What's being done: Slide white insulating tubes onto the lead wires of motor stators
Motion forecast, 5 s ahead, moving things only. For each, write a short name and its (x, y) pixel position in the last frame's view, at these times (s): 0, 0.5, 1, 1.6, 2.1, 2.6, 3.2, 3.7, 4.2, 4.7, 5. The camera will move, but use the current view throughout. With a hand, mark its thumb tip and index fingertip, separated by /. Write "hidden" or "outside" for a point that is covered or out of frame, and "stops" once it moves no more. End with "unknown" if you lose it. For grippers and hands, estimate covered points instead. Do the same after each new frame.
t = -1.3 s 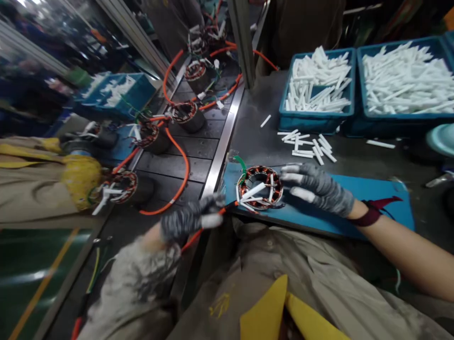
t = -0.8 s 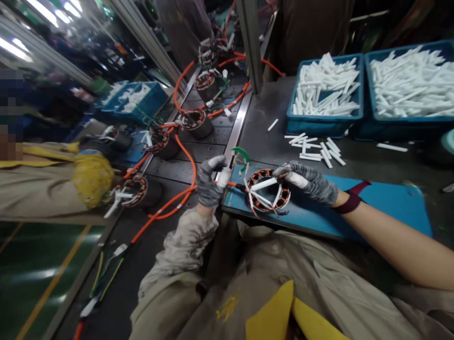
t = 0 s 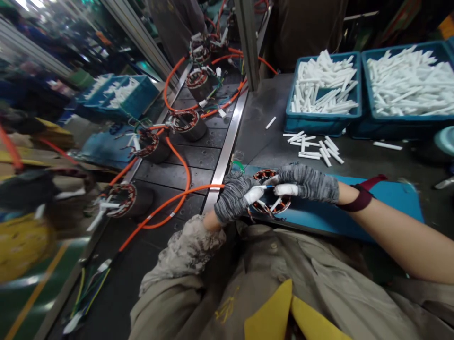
copper-wound stator with orange cable: (270, 193) (268, 193) (274, 197) (272, 190) (276, 186) (275, 183) (275, 183) (275, 184) (275, 184) (275, 184) (282, 183)
white insulating tube: hidden hidden hidden hidden hidden hidden hidden hidden hidden (324, 176) (310, 175)
left hand: (260, 187)/(257, 194) (263, 192)/(258, 189) (287, 195)/(276, 187) (262, 204)/(266, 184) (270, 207)/(269, 191) (271, 198)/(273, 186) (272, 199)/(273, 186) (270, 199)/(274, 187) (271, 199)/(274, 188) (266, 199)/(269, 186) (263, 196)/(285, 184)
right hand: (274, 190)/(262, 189) (263, 192)/(270, 195) (289, 188)/(287, 182) (305, 175)/(303, 172) (295, 170)/(291, 165) (304, 169)/(299, 166) (303, 162)/(297, 159) (302, 162)/(298, 160) (297, 164)/(294, 163) (321, 179)/(314, 170) (314, 180)/(301, 171)

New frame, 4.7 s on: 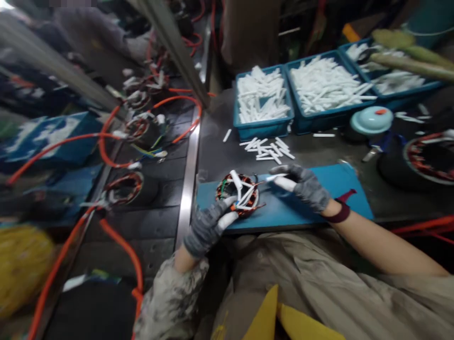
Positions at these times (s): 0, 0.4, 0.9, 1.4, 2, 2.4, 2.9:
white insulating tube: (275, 177) (262, 180) (255, 185) (258, 183) stops
white insulating tube: hidden hidden hidden hidden (278, 175) (269, 207) (259, 208)
left hand: (231, 213)/(233, 199) (227, 211)/(239, 195) (238, 208)/(245, 195) (242, 210)/(248, 195) (246, 210)/(249, 200) (246, 211)/(250, 200) (246, 213)/(241, 198)
right hand: (273, 181)/(268, 173) (265, 184)/(255, 177) (251, 179)/(266, 194) unknown

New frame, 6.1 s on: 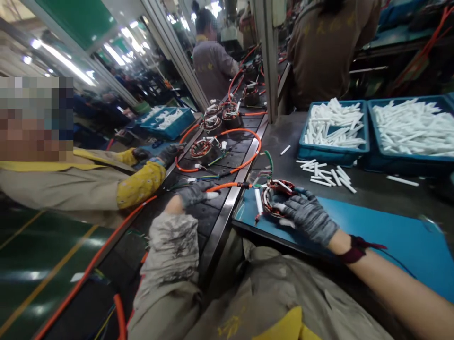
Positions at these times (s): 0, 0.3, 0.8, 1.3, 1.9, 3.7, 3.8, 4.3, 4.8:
copper-wound stator with orange cable: (279, 200) (289, 196) (300, 202) (306, 204) (309, 207) stops
left hand: (222, 194)/(217, 189) (225, 187)/(223, 171) (249, 172)/(262, 152) (259, 177)/(254, 170) (305, 192)/(300, 187) (301, 190)/(288, 199) unknown
right hand: (278, 216)/(274, 206) (295, 206)/(287, 181) (307, 199)/(301, 199) (359, 179)/(348, 174) (321, 185)/(321, 194) (308, 196)/(302, 200) (306, 196)/(302, 200) (297, 195)/(299, 199) (323, 192)/(317, 189)

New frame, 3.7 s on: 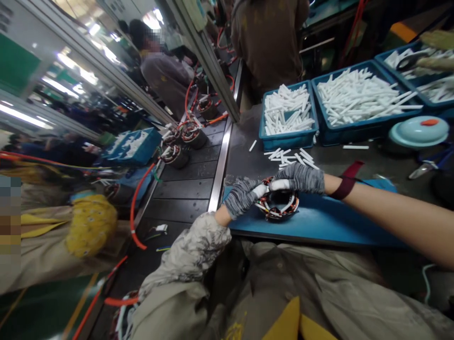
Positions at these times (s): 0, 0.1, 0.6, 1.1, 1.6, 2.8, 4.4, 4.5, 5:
copper-wound stator with orange cable: (278, 199) (279, 199) (278, 198) (279, 199) (280, 199) (276, 184) (269, 195) (268, 195) (271, 199)
right hand: (270, 190)/(272, 192) (268, 191)/(272, 193) (264, 190)/(271, 192) (284, 182)/(283, 179) (285, 178)/(284, 174) (292, 208)/(289, 198) (294, 214)/(297, 231) (302, 202)/(299, 208) (300, 200)/(296, 200)

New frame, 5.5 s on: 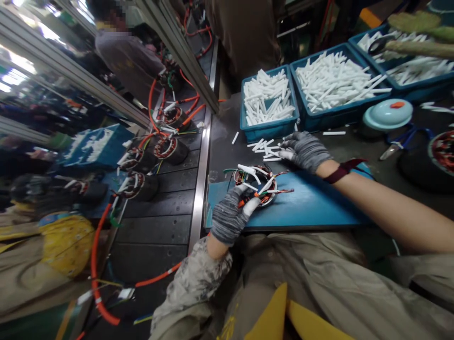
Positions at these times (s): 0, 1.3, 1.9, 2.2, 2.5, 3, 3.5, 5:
copper-wound stator with orange cable: (255, 187) (257, 185) (247, 191) (244, 190) (244, 190) (243, 192) (245, 193) (244, 197)
white insulating tube: hidden (296, 165) (288, 175) (278, 181) (267, 182) (267, 180) (272, 177) (272, 180)
left hand: (255, 198)/(249, 187) (257, 197)/(266, 185) (249, 201)/(255, 190) (249, 202)/(255, 190) (250, 200)/(256, 188) (253, 202)/(257, 188) (250, 203)/(258, 192) (255, 209)/(263, 198)
right hand: (281, 153)/(283, 150) (292, 162)/(297, 159) (289, 176)/(284, 173) (276, 184)/(271, 178) (266, 174)/(286, 195) (270, 169)/(264, 168) (293, 177)/(291, 171) unknown

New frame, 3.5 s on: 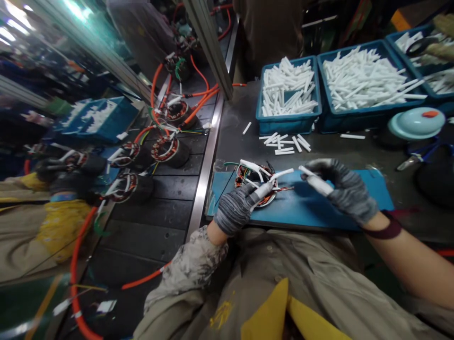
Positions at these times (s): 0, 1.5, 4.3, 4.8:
copper-wound stator with orange cable: (256, 184) (255, 189) (165, 139) (165, 139)

